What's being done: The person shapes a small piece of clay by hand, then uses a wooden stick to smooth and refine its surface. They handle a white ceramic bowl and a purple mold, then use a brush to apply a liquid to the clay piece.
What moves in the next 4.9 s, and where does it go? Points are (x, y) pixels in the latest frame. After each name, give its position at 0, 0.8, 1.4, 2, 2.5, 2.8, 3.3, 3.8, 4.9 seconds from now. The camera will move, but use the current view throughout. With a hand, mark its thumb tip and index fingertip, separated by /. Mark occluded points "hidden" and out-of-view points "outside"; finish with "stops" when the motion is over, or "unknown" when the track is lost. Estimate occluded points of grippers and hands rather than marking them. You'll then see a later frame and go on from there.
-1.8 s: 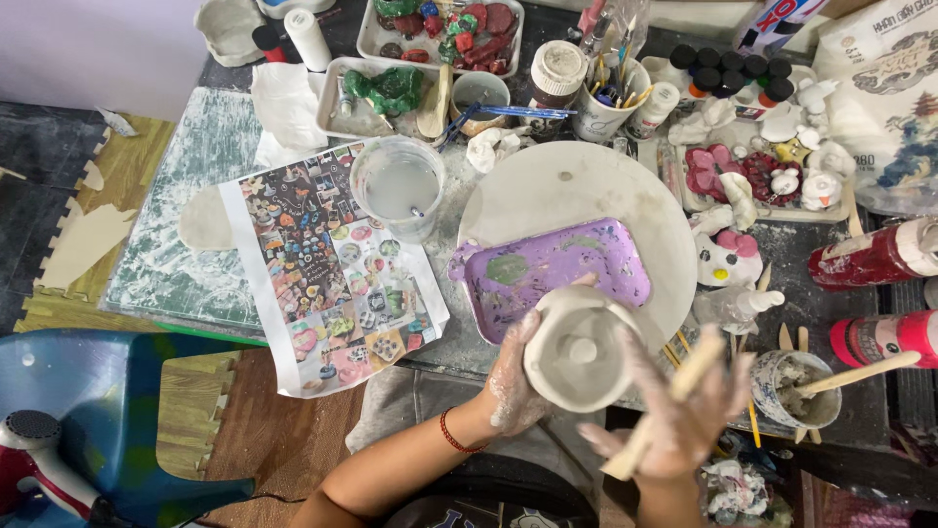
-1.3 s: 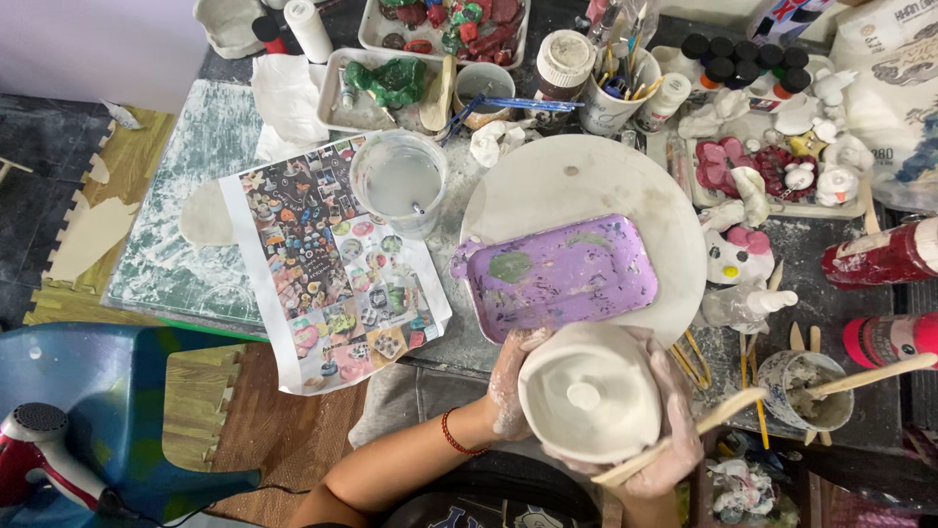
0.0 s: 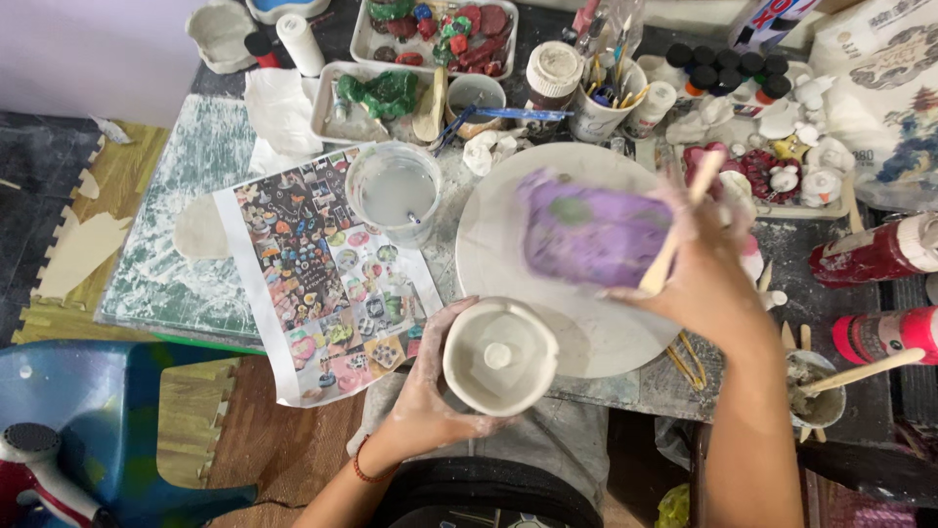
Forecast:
white ceramic bowl: (500, 356) (544, 349) (546, 332) (658, 218) stops
wooden sculpting stick: (680, 223) (680, 341) (566, 227) stops
purple plastic mold tray: (601, 236) (558, 256) stops
small clear spray bottle: (767, 301) (767, 301) (767, 301) (792, 341) (665, 415) (653, 417) (617, 426) (596, 422) (596, 427)
small piece of clay: hidden hidden hidden hidden hidden (546, 323) (562, 355) (580, 389) (590, 396)
left hand: (515, 425)/(472, 303) (549, 408)/(525, 297) (570, 386)/(525, 285) (499, 285)/(493, 241) (499, 303)/(499, 266) (526, 345)/(534, 315) (542, 381)/(550, 362) (562, 399)/(569, 381) (575, 407)/(587, 392)
right hand: (601, 307)/(646, 185) (720, 401)/(704, 349) (714, 317)/(752, 305) (766, 349)/(864, 360) (642, 420)/(700, 402) (646, 431)/(677, 383) (602, 443)/(635, 395) (569, 444)/(613, 411) (574, 442)/(616, 414)

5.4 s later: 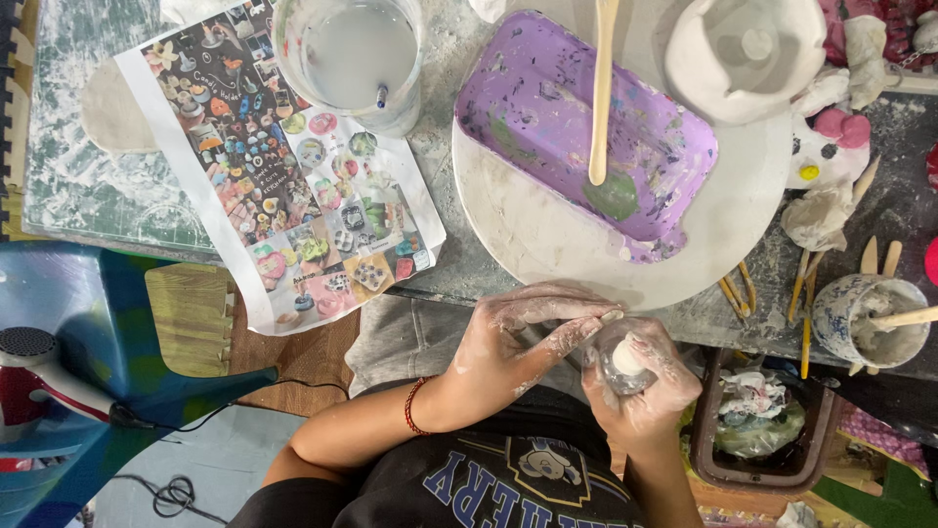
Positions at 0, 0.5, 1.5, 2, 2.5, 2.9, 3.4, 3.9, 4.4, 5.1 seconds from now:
small clear spray bottle: (626, 359) (636, 370) (746, 322) (773, 318) stops
small piece of clay: (613, 315) (610, 312) (599, 305) (602, 317) (625, 340) (622, 339) (612, 330) (618, 344) stops
left hand: (588, 333)/(608, 309) (588, 331)/(607, 307) (575, 320)/(594, 299) (580, 326)/(605, 315) (600, 348)/(620, 335) (607, 348)/(622, 335) (596, 336)/(615, 328) (605, 353)/(623, 343) (600, 360)/(630, 337) (602, 356)/(612, 339)
right hand: (589, 358)/(641, 339) (597, 356)/(657, 366) (712, 304)/(811, 322) (745, 297)/(846, 321) (639, 371)/(665, 349) (618, 347)/(640, 341) (605, 347)/(621, 328) (620, 350)/(641, 347) (619, 346)/(643, 344) (605, 346)/(632, 329)

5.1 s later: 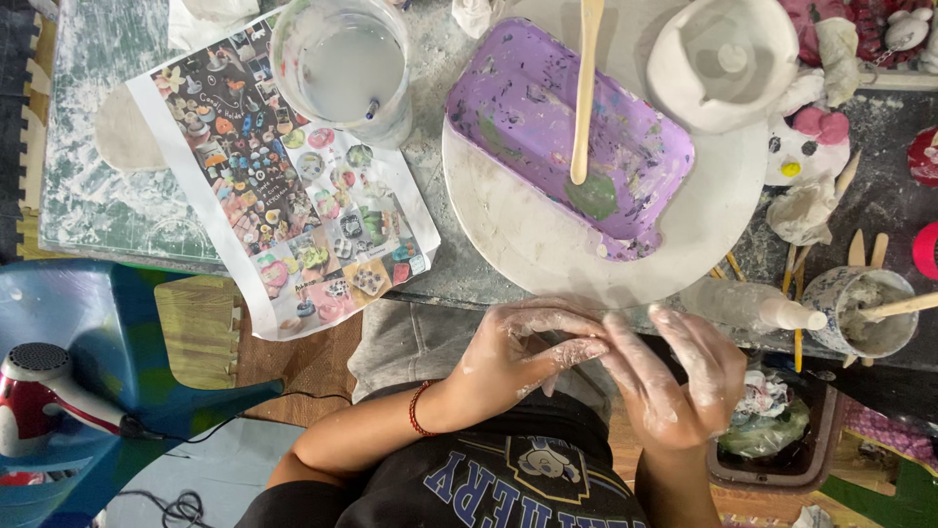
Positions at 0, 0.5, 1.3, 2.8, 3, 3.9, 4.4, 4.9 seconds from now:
small piece of clay: (608, 342) (609, 360) (587, 333) (602, 348) (605, 357) (596, 355) (593, 343) (604, 347)
left hand: (589, 355)/(599, 338) (591, 371)/(605, 354) (572, 347)/(580, 322) (587, 366)/(594, 345) (587, 382)/(599, 350) (584, 383)/(590, 354) (577, 350)/(591, 342) (593, 367)/(600, 336)
right hand: (593, 346)/(616, 328) (591, 367)/(620, 357) (575, 362)/(596, 342) (593, 360)/(613, 355) (602, 365)/(625, 356) (589, 368)/(621, 355) (592, 360)/(622, 353) (601, 361)/(622, 352)

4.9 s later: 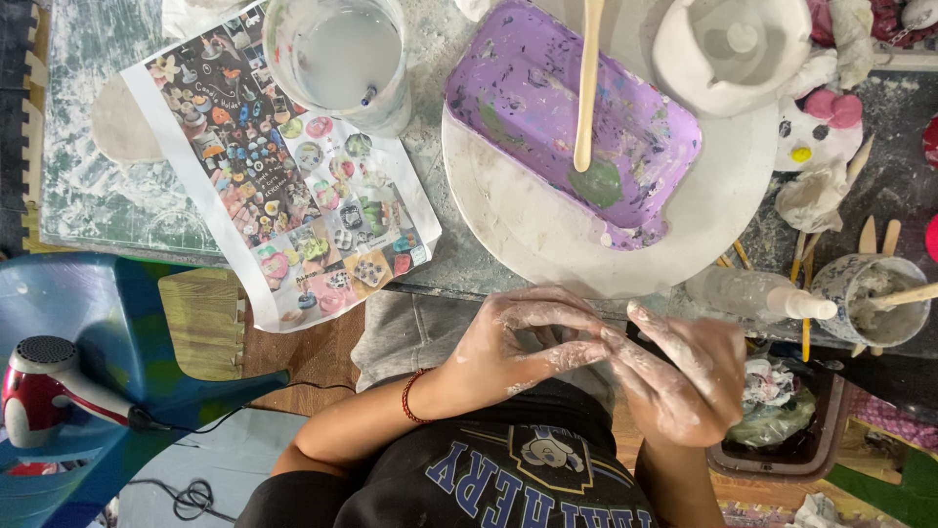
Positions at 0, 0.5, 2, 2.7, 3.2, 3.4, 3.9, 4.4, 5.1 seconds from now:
small piece of clay: (607, 340) (555, 301) (578, 335) (578, 335) (585, 351) (585, 354) (570, 316) (611, 295) (601, 298)
left hand: (596, 361)/(603, 329) (544, 307)/(552, 292) (565, 363)/(572, 334) (561, 351)/(569, 328) (579, 357)/(588, 346) (572, 349)/(586, 343) (572, 341)/(578, 304) (602, 302)/(617, 279) (603, 304)/(598, 284)
right hand: (605, 354)/(626, 345) (582, 322)/(621, 294) (571, 338)/(599, 328) (563, 350)/(596, 319) (582, 368)/(608, 355) (585, 370)/(610, 357) (574, 416)/(589, 341) (648, 422)/(678, 377) (790, 281)/(792, 260)

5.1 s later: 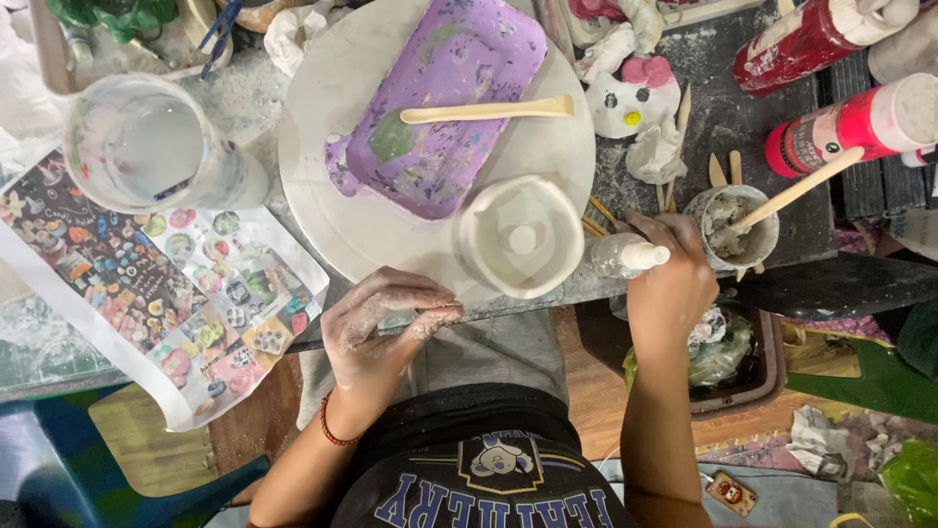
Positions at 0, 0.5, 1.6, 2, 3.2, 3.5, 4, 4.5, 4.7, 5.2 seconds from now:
small piece of clay: (453, 309) (435, 290) (450, 297) (451, 311) (430, 342) (423, 352) (434, 367) (451, 349) (463, 313) (473, 347)
thin yellow paintbrush: hidden hidden (678, 260) (702, 277) (574, 327) (537, 341) (565, 339) (627, 340) (672, 348) (640, 344)
left hand: (459, 314)/(443, 298) (431, 297)/(430, 278) (441, 304)/(453, 288) (439, 313)/(440, 300) (377, 345)/(391, 334) (405, 364)/(421, 343) (428, 378)/(426, 359) (429, 375)/(441, 346) (469, 376)/(450, 317) (463, 371)/(450, 318)
right hand: (640, 235)/(635, 217) (635, 256)/(643, 231) (709, 290)/(704, 277) (750, 323)/(736, 304) (493, 305)/(515, 289) (545, 368)/(551, 331) (562, 346)/(579, 320) (605, 366)/(617, 335) (678, 362)/(678, 334) (652, 351)/(655, 336)

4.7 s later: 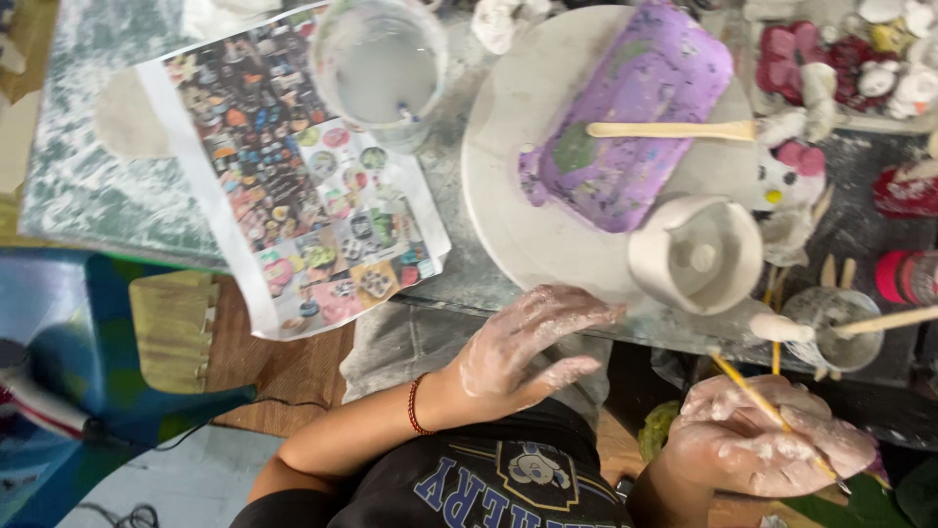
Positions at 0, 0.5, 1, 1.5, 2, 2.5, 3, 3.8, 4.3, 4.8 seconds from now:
small piece of clay: (616, 312) (623, 347) (631, 387) (624, 375) (609, 384) hidden hidden hidden hidden (539, 249)
thin yellow paintbrush: (777, 418) (755, 404) (715, 407) (702, 441) (705, 423) (696, 403) (693, 395) (691, 390) (739, 338) (696, 257)
left hand: (592, 372)/(607, 312) (600, 366)/(609, 312) (601, 419)/(636, 385) (580, 389)/(617, 371) (590, 417)/(608, 375) (523, 285)/(525, 266) (509, 263)/(518, 222) (509, 273)/(523, 231) (515, 291)/(527, 248) (513, 281)/(522, 259)
right hand: (795, 433)/(787, 407) (789, 414)/(774, 401) (746, 413)/(733, 399) (698, 498)/(747, 496) (708, 435)/(735, 408) (713, 415)/(728, 398) (710, 398)/(731, 385) (707, 394)/(723, 383) (743, 346)/(758, 343) (682, 306)/(713, 257)

